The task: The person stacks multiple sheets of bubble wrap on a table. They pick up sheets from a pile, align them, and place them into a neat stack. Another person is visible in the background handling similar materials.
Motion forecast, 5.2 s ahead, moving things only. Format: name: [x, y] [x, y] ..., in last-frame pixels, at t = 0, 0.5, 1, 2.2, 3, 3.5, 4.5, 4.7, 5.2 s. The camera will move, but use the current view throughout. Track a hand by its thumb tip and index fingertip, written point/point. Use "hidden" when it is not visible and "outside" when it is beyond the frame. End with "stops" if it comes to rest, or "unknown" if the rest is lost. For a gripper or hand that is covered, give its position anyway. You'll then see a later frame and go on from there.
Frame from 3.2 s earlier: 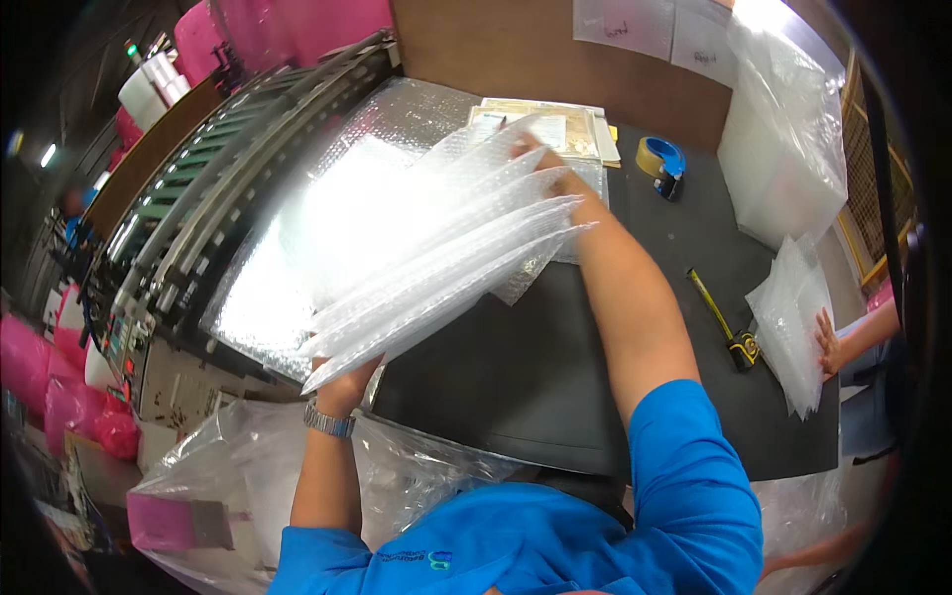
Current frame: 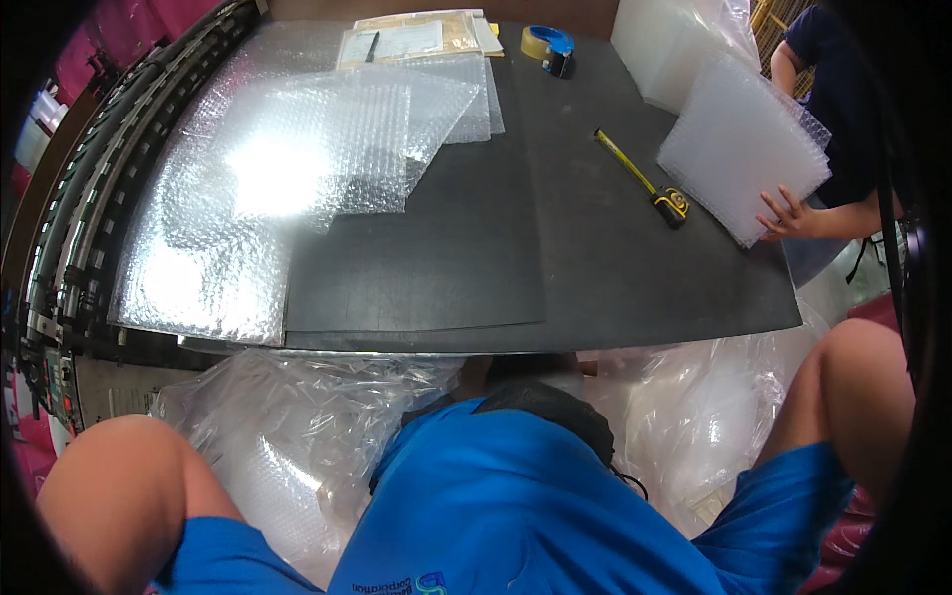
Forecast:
stack of bubble wrap sheets: [357, 141] [357, 141] [357, 141] [390, 157] [415, 156] [470, 160] [443, 167] [440, 148] [441, 143]

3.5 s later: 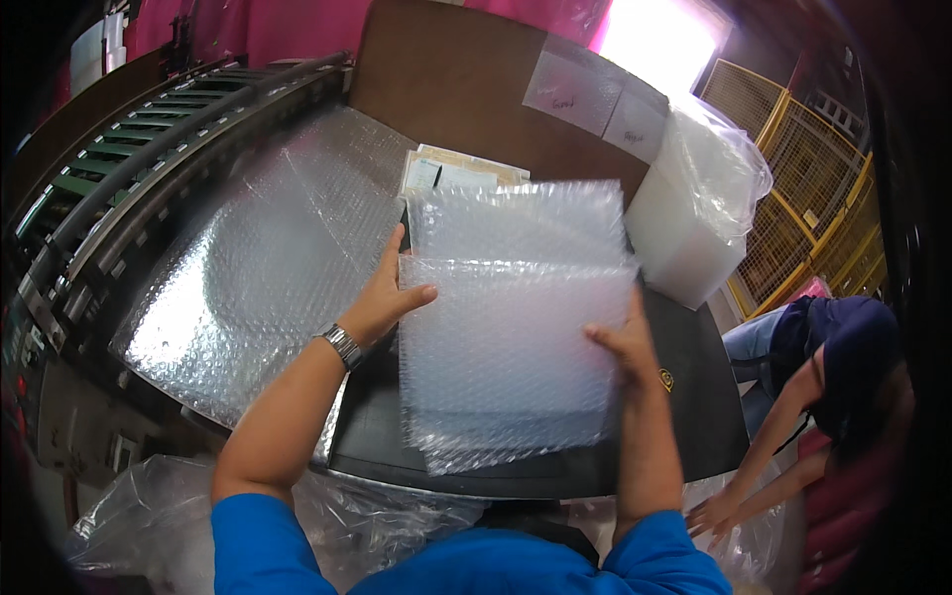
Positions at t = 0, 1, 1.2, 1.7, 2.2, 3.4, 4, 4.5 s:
stack of bubble wrap sheets: [513, 327] [500, 333] [507, 318] [508, 314] [533, 335] [448, 281] [450, 297] [439, 299]
left hand: [437, 290]/[400, 230] [438, 313]/[444, 246] [391, 285]/[443, 237] [426, 338]/[429, 224] [468, 332]/[457, 259] [434, 329]/[408, 267] [446, 367]/[422, 316] [444, 388]/[420, 354]
right hand: [587, 332]/[614, 269] [565, 321]/[560, 224] [581, 316]/[573, 229] [557, 312]/[544, 213] [722, 287]/[722, 254] [567, 328]/[561, 285] [613, 350]/[599, 287] [596, 356]/[585, 303]

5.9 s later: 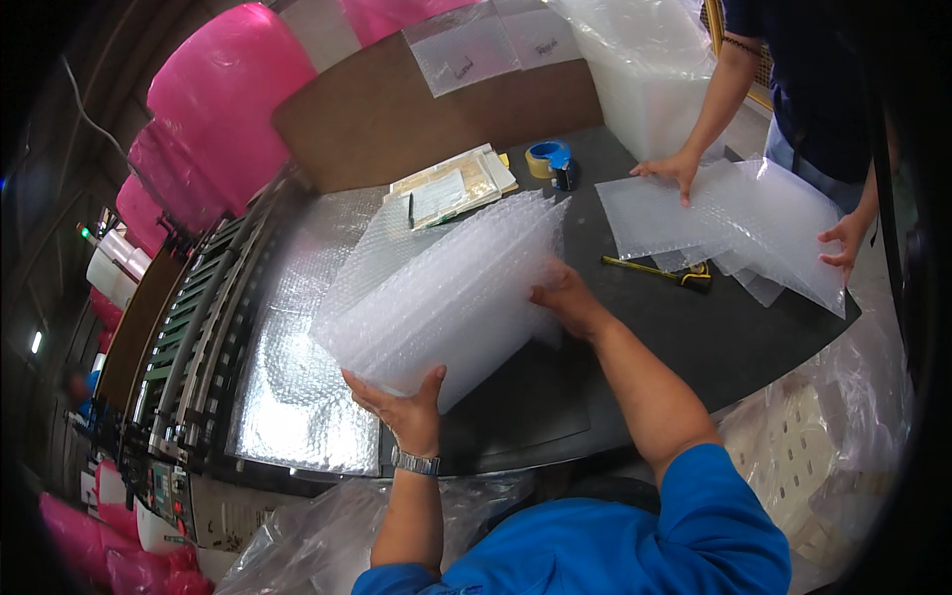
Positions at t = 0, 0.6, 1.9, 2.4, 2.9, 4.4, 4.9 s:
stack of bubble wrap sheets: [446, 300] [481, 265] [488, 248] [481, 263] [471, 276] [465, 283] [463, 288]
left hand: [441, 370]/[342, 373] [224, 539]/[230, 519] [499, 528]/[498, 514] [366, 368]/[355, 331] [424, 216]/[420, 217] [418, 233]/[417, 231] [409, 229]/[402, 229]
right hand: [526, 291]/[521, 264] [550, 260]/[558, 238] [556, 253]/[566, 237] [555, 260]/[561, 242] [541, 270]/[552, 245] [536, 273]/[540, 248] [534, 275]/[536, 250]

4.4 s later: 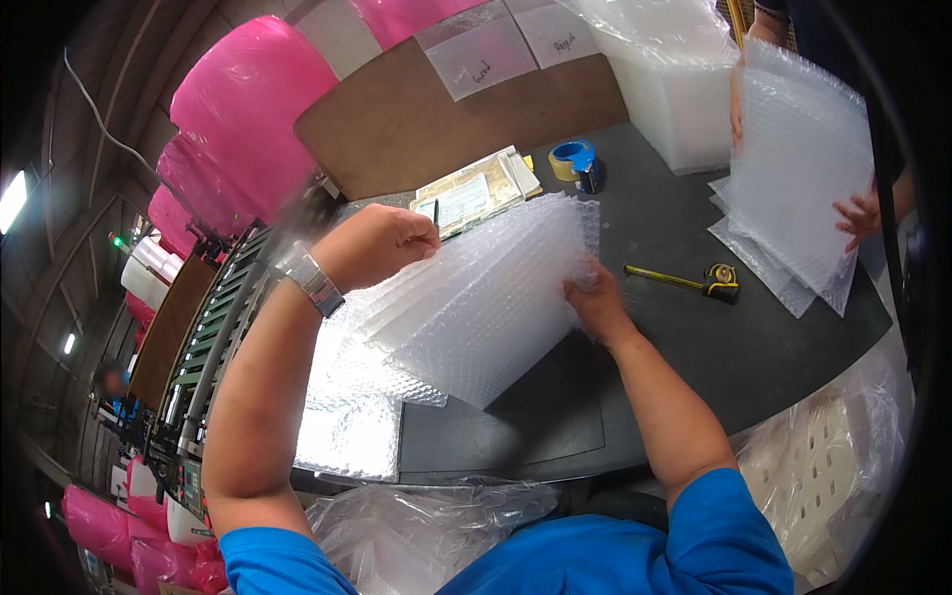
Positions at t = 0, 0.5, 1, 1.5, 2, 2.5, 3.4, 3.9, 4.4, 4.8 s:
stack of bubble wrap sheets: [483, 295] [480, 300] [480, 296] [496, 275] [393, 283] [365, 287] [395, 277] [433, 318] [454, 338] [461, 344]
single bubble wrap sheet: hidden hidden hidden hidden [461, 331] [461, 331] [477, 337] [412, 301] [431, 336] [445, 342]
left hand: [428, 250]/[428, 246] [419, 246]/[412, 245] [311, 249]/[365, 230] [460, 313]/[414, 274] [359, 344]/[387, 325] [338, 363]/[362, 342] [363, 360]/[389, 337] [398, 383]/[433, 355] [426, 390]/[458, 367] [431, 389]/[460, 368]
right hand: [555, 284]/[560, 258] [553, 286]/[556, 260] [554, 286]/[555, 259] [570, 265]/[580, 238] [579, 255]/[590, 232] [556, 300]/[564, 276] [542, 290]/[538, 283] [506, 270]/[500, 260] [501, 295]/[496, 297] [524, 296]/[518, 293]

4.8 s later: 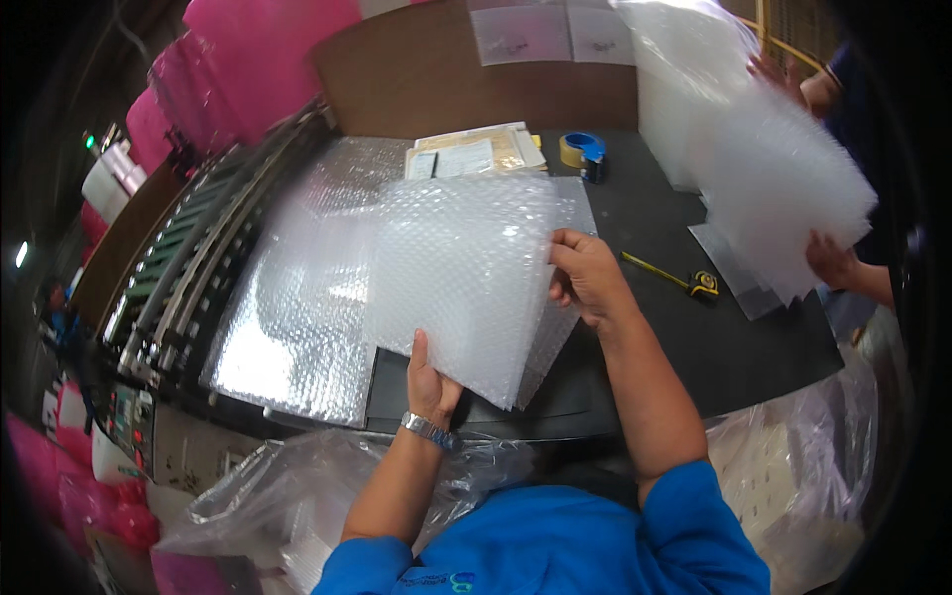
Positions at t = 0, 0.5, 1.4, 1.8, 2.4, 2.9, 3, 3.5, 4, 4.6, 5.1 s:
stack of bubble wrap sheets: [457, 290] [493, 285] [495, 298] [524, 310] [591, 317] [664, 314] [680, 324] [827, 459] hidden hidden hidden
single bubble wrap sheet: [464, 275] [636, 156] [267, 512] hidden hidden hidden hidden hidden hidden hidden hidden
stack of bubble wrap sheets: hidden hidden hidden hidden hidden hidden hidden [556, 348] [534, 340] [538, 348] [488, 288]
left hand: [419, 330]/[449, 315] [454, 314]/[462, 302] [469, 321]/[469, 313] [462, 344]/[465, 323] [481, 342]/[467, 302] [560, 374]/[545, 315] [628, 381]/[613, 329] [657, 450]/[680, 392] [543, 399]/[550, 360] [349, 248]/[317, 232] [422, 279]/[414, 263]
right hand: [548, 248]/[538, 246] [775, 216]/[770, 164] [344, 438]/[330, 399] [679, 308]/[706, 258] [697, 324]/[670, 294] [705, 441]/[709, 370] [724, 441]/[745, 396] [807, 508]/[800, 501] [826, 456]/[843, 455] [598, 339]/[624, 289] [588, 272]/[604, 235]

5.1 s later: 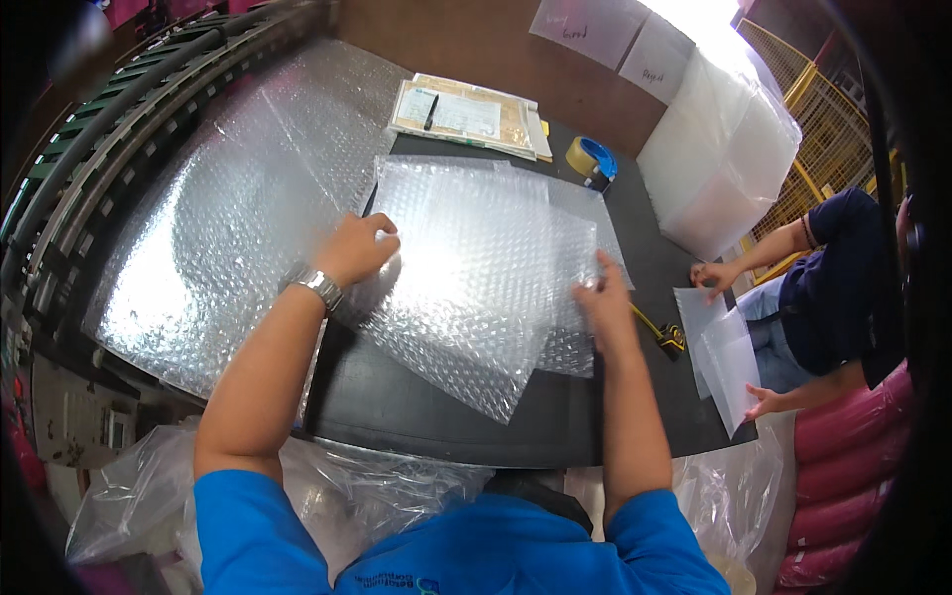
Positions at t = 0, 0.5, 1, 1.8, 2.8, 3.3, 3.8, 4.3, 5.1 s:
stack of bubble wrap sheets: [469, 275] [466, 296] [429, 221] [542, 258] [571, 316] [664, 275] [560, 329] [597, 299] [557, 289]
left hand: [393, 241]/[382, 216] [427, 257]/[408, 237] [371, 207]/[359, 201] [483, 283]/[454, 190] [461, 369]/[424, 290] [499, 399]/[319, 212] [480, 373]/[458, 283] [534, 317]/[507, 228] [476, 333]/[464, 275]
right hand: [579, 292]/[602, 259] [561, 299]/[583, 262] [527, 230]/[523, 214] [618, 269]/[603, 238] [637, 371]/[641, 295] [726, 340]/[752, 240] [638, 348]/[599, 267] [665, 289]/[627, 191] [695, 266]/[669, 227]

